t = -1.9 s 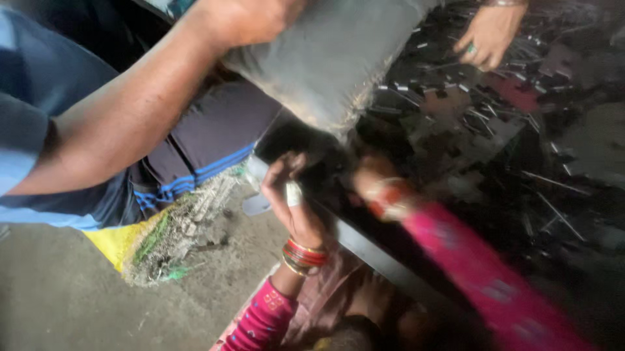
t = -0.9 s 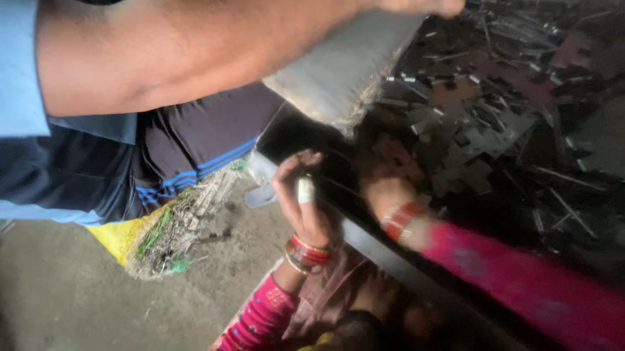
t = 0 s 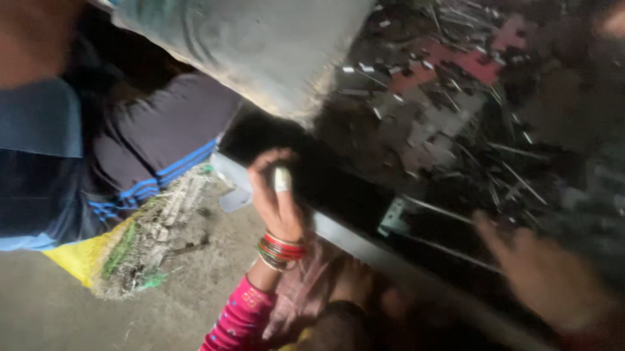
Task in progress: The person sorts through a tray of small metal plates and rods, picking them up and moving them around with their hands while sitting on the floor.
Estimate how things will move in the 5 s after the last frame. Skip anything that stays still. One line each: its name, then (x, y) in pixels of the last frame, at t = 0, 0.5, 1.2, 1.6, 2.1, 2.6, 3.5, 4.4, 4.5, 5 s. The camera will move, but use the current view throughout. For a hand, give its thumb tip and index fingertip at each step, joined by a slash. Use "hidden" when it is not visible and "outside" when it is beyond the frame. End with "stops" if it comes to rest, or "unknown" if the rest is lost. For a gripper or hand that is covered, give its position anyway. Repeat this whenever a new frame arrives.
metal tongs: (454, 234) (464, 214) (488, 230) (490, 230) (359, 108) (471, 203) (594, 172) (617, 282) (616, 276) (587, 182)
left hand: (282, 177)/(279, 151) (295, 167)/(296, 151) (308, 169)/(307, 153) (315, 168)/(312, 154) (318, 166)/(314, 154) (317, 165)/(313, 154) (515, 197)/(512, 181) (564, 244)/(597, 244) (547, 228)/(589, 229) (517, 151)/(584, 147)
right hand: (517, 266)/(488, 225) (523, 266)/(508, 218) (533, 285)/(537, 241) (531, 285)/(541, 233) (384, 143)/(387, 102) (529, 254)/(501, 206) (520, 305)/(538, 293) (529, 310)/(539, 308) (533, 313)/(542, 311) (528, 317)/(537, 317)

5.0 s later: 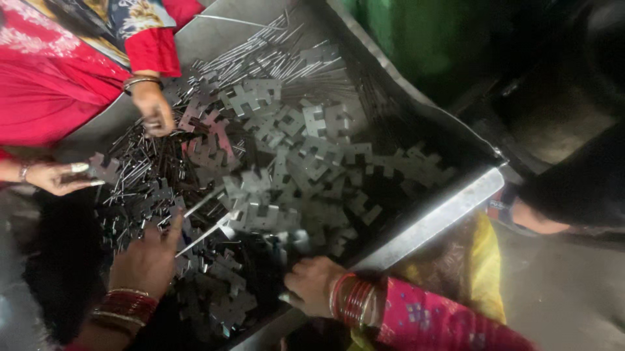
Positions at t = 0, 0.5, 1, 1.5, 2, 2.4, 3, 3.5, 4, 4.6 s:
metal tongs: (200, 222) (227, 238) (253, 252) (194, 270) (140, 299) (231, 275) (281, 284) stops
notched metal hinge plate: hidden hidden hidden hidden hidden hidden hidden hidden (173, 309) (140, 302)
notched metal hinge plate: hidden hidden hidden hidden hidden hidden hidden (237, 204) (237, 217) (237, 229)
left hand: (162, 251)/(182, 209) (369, 184)/(382, 156) (205, 269)/(237, 238) (153, 320)/(155, 283) (147, 341)/(128, 334) (234, 301)/(214, 273) (230, 301)/(225, 287) (225, 290)/(203, 273) (194, 303)/(177, 286) (155, 308)/(147, 289)
right hand: (288, 300)/(298, 287) (291, 288)/(287, 267) (285, 298)/(295, 289) (278, 298)/(283, 286) (282, 259)/(284, 241) (230, 227)/(228, 212) (239, 226)/(226, 223) (227, 184)/(225, 181) (217, 232)/(218, 220) (209, 210)/(213, 208)

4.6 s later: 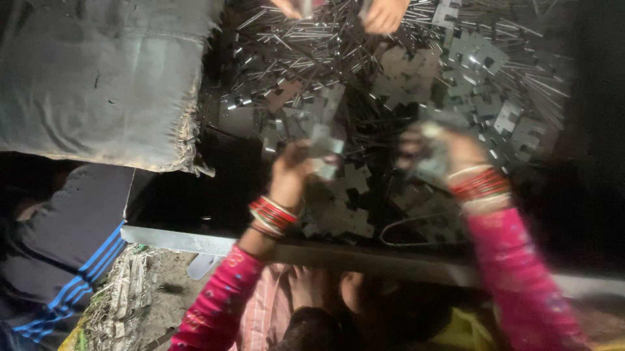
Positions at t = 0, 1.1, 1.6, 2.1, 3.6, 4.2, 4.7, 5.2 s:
notched metal hinge plate: (324, 151) (112, 83) (112, 83) (112, 83) (112, 83) hidden hidden hidden
notched metal hinge plate: hidden hidden hidden (298, 139) (102, 87) hidden hidden hidden
notched metal hinge plate: hidden hidden (485, 135) (518, 109) hidden hidden hidden hidden
notched metal hinge plate: hidden hidden hidden hidden hidden hidden (350, 146) (146, 45)
notched metal hinge plate: hidden hidden hidden hidden hidden (412, 138) (420, 148) hidden
left hand: (317, 164)/(313, 143) (314, 165)/(299, 158) (320, 182)/(314, 168) (287, 154)/(297, 137) (313, 168)/(310, 162) (340, 189)/(339, 177) (343, 153)/(342, 142) (154, 82)/(144, 66)
right hand: (428, 123)/(422, 124) (428, 182)/(443, 170) (475, 137)/(470, 124) (477, 119)/(486, 112) (504, 104)/(496, 101) (402, 146)/(420, 147) (415, 144)/(402, 134) (448, 132)/(481, 141)

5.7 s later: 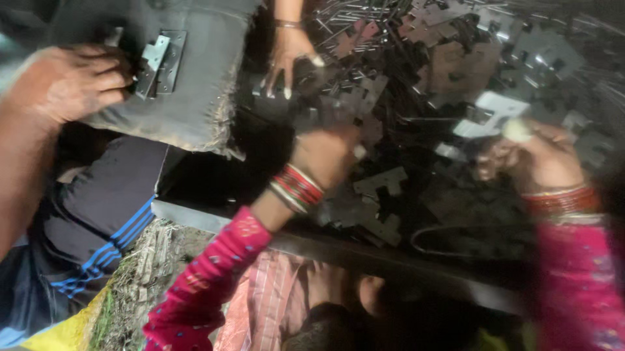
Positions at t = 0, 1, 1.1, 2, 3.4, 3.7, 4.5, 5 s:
notched metal hinge plate: hidden (366, 145) (358, 136) (183, 22) (176, 62) stops
notched metal hinge plate: (490, 115) (451, 132) (513, 120) hidden hidden hidden hidden hidden
notched metal hinge plate: hidden hidden hidden hidden (332, 132) (390, 180) (286, 79) (197, 71)
left hand: (348, 153)/(344, 143) (347, 147)/(360, 133) (348, 146)/(354, 125) (188, 73)/(179, 50) (318, 128)/(335, 116) (392, 185)/(382, 166) (264, 116)/(268, 72) (151, 63)/(140, 30)
right hand: (515, 131)/(498, 141) (448, 144)/(451, 128) (487, 126)/(503, 116) (457, 165)/(484, 166) (488, 123)/(487, 118) (411, 162)/(404, 149) (463, 147)/(486, 148) (505, 136)/(518, 132)

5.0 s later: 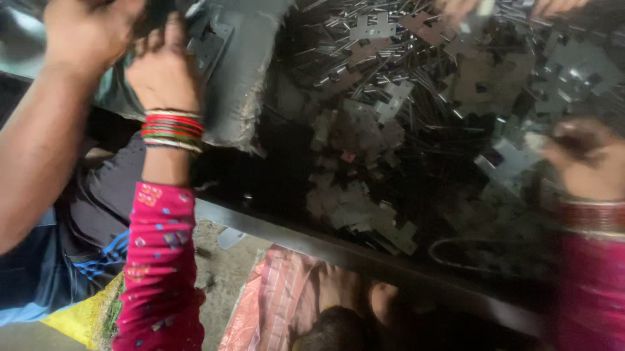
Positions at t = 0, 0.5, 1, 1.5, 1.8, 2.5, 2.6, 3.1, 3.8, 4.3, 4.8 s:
notched metal hinge plate: (230, 61) (166, 53) stops
notched metal hinge plate: hidden hidden hidden hidden (358, 115) (389, 140) (359, 112) (208, 50) (174, 54) stops
notched metal hinge plate: (510, 161) (538, 164) (468, 150) (523, 136) (572, 125) hidden hidden hidden hidden hidden hidden
notched metal hinge plate: hidden hidden hidden hidden hidden hidden hidden hidden (375, 131) (385, 122) (382, 120)
notched metal hinge plate: hidden hidden hidden hidden hidden hidden hidden hidden outside (441, 171) (562, 172)
left hand: (182, 53)/(174, 19) (334, 151)/(340, 128) (369, 131)/(375, 125) (353, 137)/(351, 134) (333, 117)/(332, 90) (364, 163)/(366, 145) (328, 145)/(329, 125) (246, 88)/(224, 58) (365, 152)/(364, 135) (376, 135)/(372, 124) (381, 118)/(384, 108)
right hand: (535, 144)/(550, 141) (561, 137)/(564, 129) (452, 154)/(468, 152) (419, 159)/(430, 155) (554, 113)/(545, 110) (484, 164)/(499, 151) (492, 184)/(511, 171) (503, 187)/(512, 172) outside (445, 180)/(446, 166) (573, 143)/(563, 133)

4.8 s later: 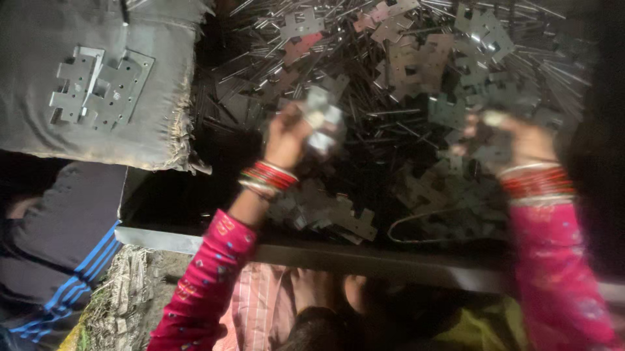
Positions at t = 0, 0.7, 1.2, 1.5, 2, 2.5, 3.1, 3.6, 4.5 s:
notched metal hinge plate: (320, 119) (216, 67) (116, 84) stops
notched metal hinge plate: hidden hidden (428, 154) (548, 148) (413, 161) (491, 160) (372, 161) (114, 43) (116, 85)
left hand: (319, 117)/(320, 107) (214, 124)/(201, 101) (265, 129)/(255, 116) (340, 198)/(338, 188) (355, 224)/(359, 215) (369, 225)/(373, 214) (372, 193)/(369, 162) (123, 93)/(116, 81) (323, 202)/(326, 196)
right hand: (491, 113)/(483, 105) (433, 176)/(442, 159) (462, 155)/(462, 138) (432, 189)/(430, 178) (403, 170)/(411, 160) (507, 124)/(499, 127) (400, 168)/(388, 158) (426, 182)/(438, 165) (487, 148)/(490, 133)

